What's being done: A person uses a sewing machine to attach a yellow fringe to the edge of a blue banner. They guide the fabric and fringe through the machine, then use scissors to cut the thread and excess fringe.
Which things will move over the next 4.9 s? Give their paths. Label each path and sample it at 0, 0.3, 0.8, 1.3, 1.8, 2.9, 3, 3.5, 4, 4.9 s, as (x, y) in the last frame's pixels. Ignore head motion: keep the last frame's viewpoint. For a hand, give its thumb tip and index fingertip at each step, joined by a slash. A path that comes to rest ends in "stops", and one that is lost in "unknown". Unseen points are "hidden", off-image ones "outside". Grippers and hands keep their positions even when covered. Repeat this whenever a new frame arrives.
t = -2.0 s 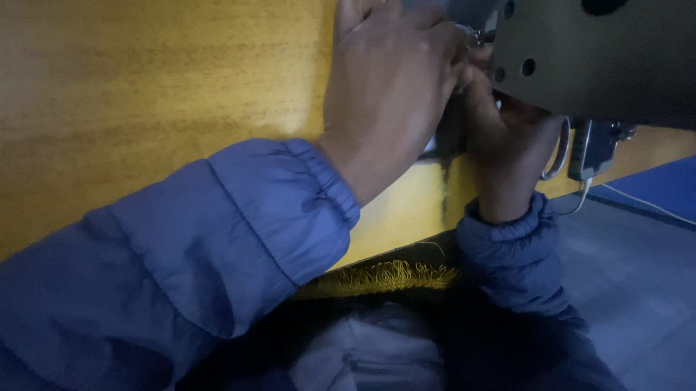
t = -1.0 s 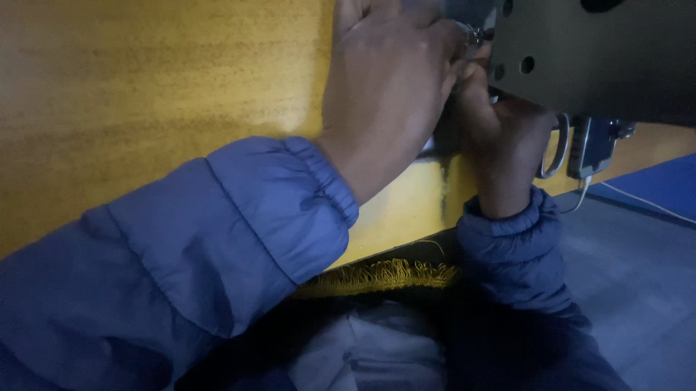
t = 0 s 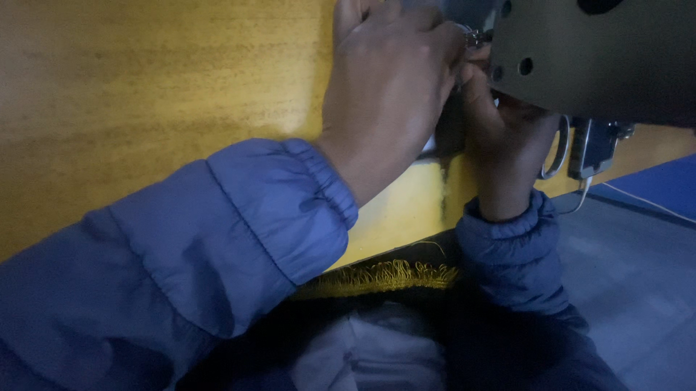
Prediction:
left hand: (461, 63)/(454, 67) (468, 63)/(463, 64) (461, 55)/(456, 83) (466, 68)/(461, 78) (473, 73)/(449, 90) (459, 59)/(455, 75) (455, 59)/(453, 77) (449, 75)/(445, 90) (456, 56)/(452, 80) (471, 72)/(450, 93)
right hand: (473, 75)/(470, 80) (477, 86)/(472, 78) (466, 88)/(478, 80) (467, 95)/(467, 87) (464, 92)/(458, 94) (440, 139)/(446, 147) (439, 140)/(446, 144) (446, 137)/(447, 139) (442, 139)/(445, 144) (452, 149)/(452, 150)

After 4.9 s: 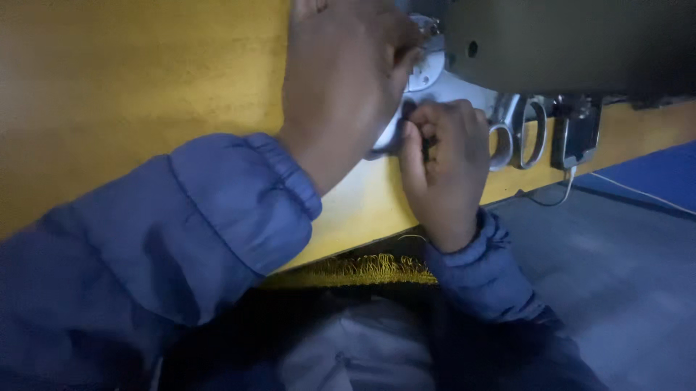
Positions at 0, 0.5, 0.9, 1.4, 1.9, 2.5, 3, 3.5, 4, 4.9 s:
left hand: (430, 48)/(412, 71) (186, 194)/(176, 228) (153, 231)/(131, 270) (143, 228)/(134, 269) (129, 237)/(112, 286) (143, 246)/(131, 279) (141, 242)/(135, 276) (147, 239)/(143, 276) (148, 244)/(140, 281) (139, 239)/(128, 272)
right hand: (417, 128)/(417, 129) (423, 129)/(426, 133) (418, 129)/(422, 131) (413, 138)/(417, 141) (411, 141)/(413, 142) stops

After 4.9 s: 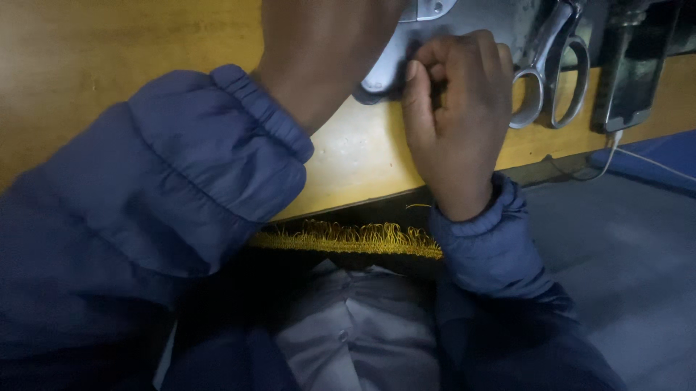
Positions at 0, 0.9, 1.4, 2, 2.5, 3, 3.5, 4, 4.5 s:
left hand: (132, 152)/(123, 187) (141, 150)/(130, 193) (143, 151)/(139, 194) (141, 153)/(131, 195) (141, 158)/(133, 191) (147, 148)/(139, 190) (147, 152)/(142, 190) (133, 159)/(122, 195) (137, 160)/(122, 195)

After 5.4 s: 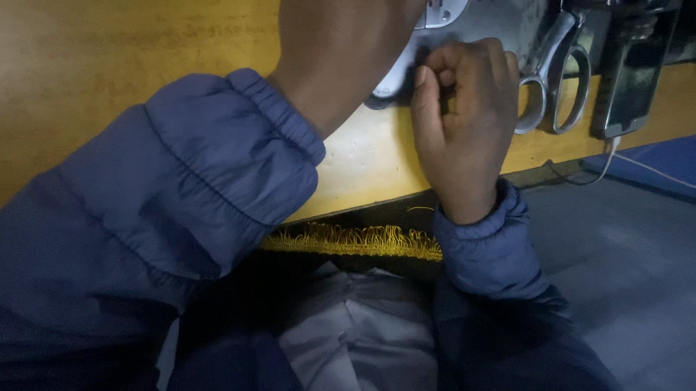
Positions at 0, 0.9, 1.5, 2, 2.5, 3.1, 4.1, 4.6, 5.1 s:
left hand: (148, 157)/(131, 199) (340, 92)/(343, 99) (443, 23)/(433, 48) (435, 21)/(420, 46) (152, 153)/(145, 188) (87, 169)/(69, 212) (289, 153)/(300, 126) (134, 148)/(109, 188) outside
right hand: (431, 74)/(434, 79) (463, 49)/(478, 34) (457, 35)/(462, 36) (460, 37)/(459, 44) (460, 56)/(458, 62) (443, 65)/(446, 73) (314, 180)/(317, 141) (401, 145)/(394, 120) (403, 143)/(399, 127)

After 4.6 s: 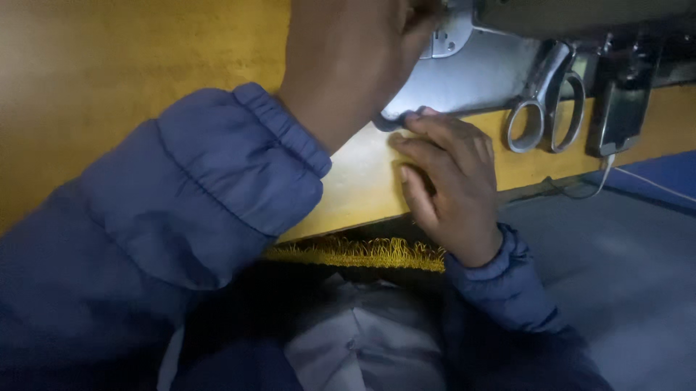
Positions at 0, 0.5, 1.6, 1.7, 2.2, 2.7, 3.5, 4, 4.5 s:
left hand: (156, 175)/(130, 212) (446, 17)/(434, 26) (445, 19)/(429, 34) (444, 17)/(428, 36) (447, 20)/(427, 33) (451, 18)/(430, 33) (452, 18)/(429, 37) (445, 25)/(438, 25) (449, 27)/(433, 32)
right hand: (405, 167)/(398, 145) (407, 166)/(403, 151) (406, 167)/(402, 151) (407, 167)/(401, 150) (406, 166)/(403, 151) (405, 166)/(402, 150) (411, 168)/(408, 151) (466, 47)/(494, 43) (464, 41)/(499, 28)

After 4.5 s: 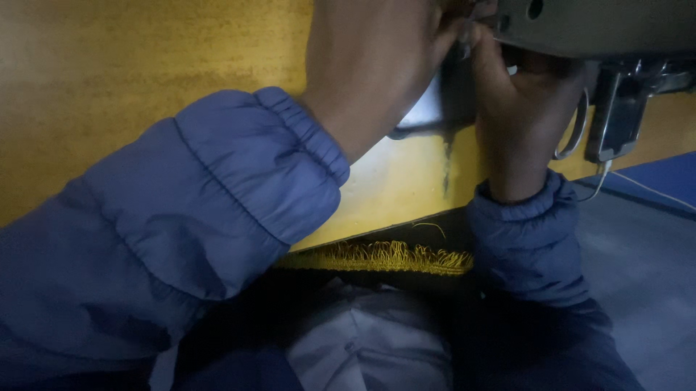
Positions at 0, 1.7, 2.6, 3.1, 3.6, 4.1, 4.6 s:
thin dark sewing thread: (471, 22) (467, 116) (478, 145) (477, 124) hidden hidden hidden
left hand: (464, 28)/(447, 32) (472, 47)/(477, 22) (475, 115)/(481, 108) (465, 59)/(481, 41) outside (402, 80)/(410, 57) (295, 59)/(288, 42)
right hand: (477, 43)/(514, 30) (495, 135)/(488, 136) (483, 202)/(483, 204) (484, 196)/(478, 187) (485, 189)/(476, 183) (532, 197)/(530, 194) (550, 294)/(543, 284)

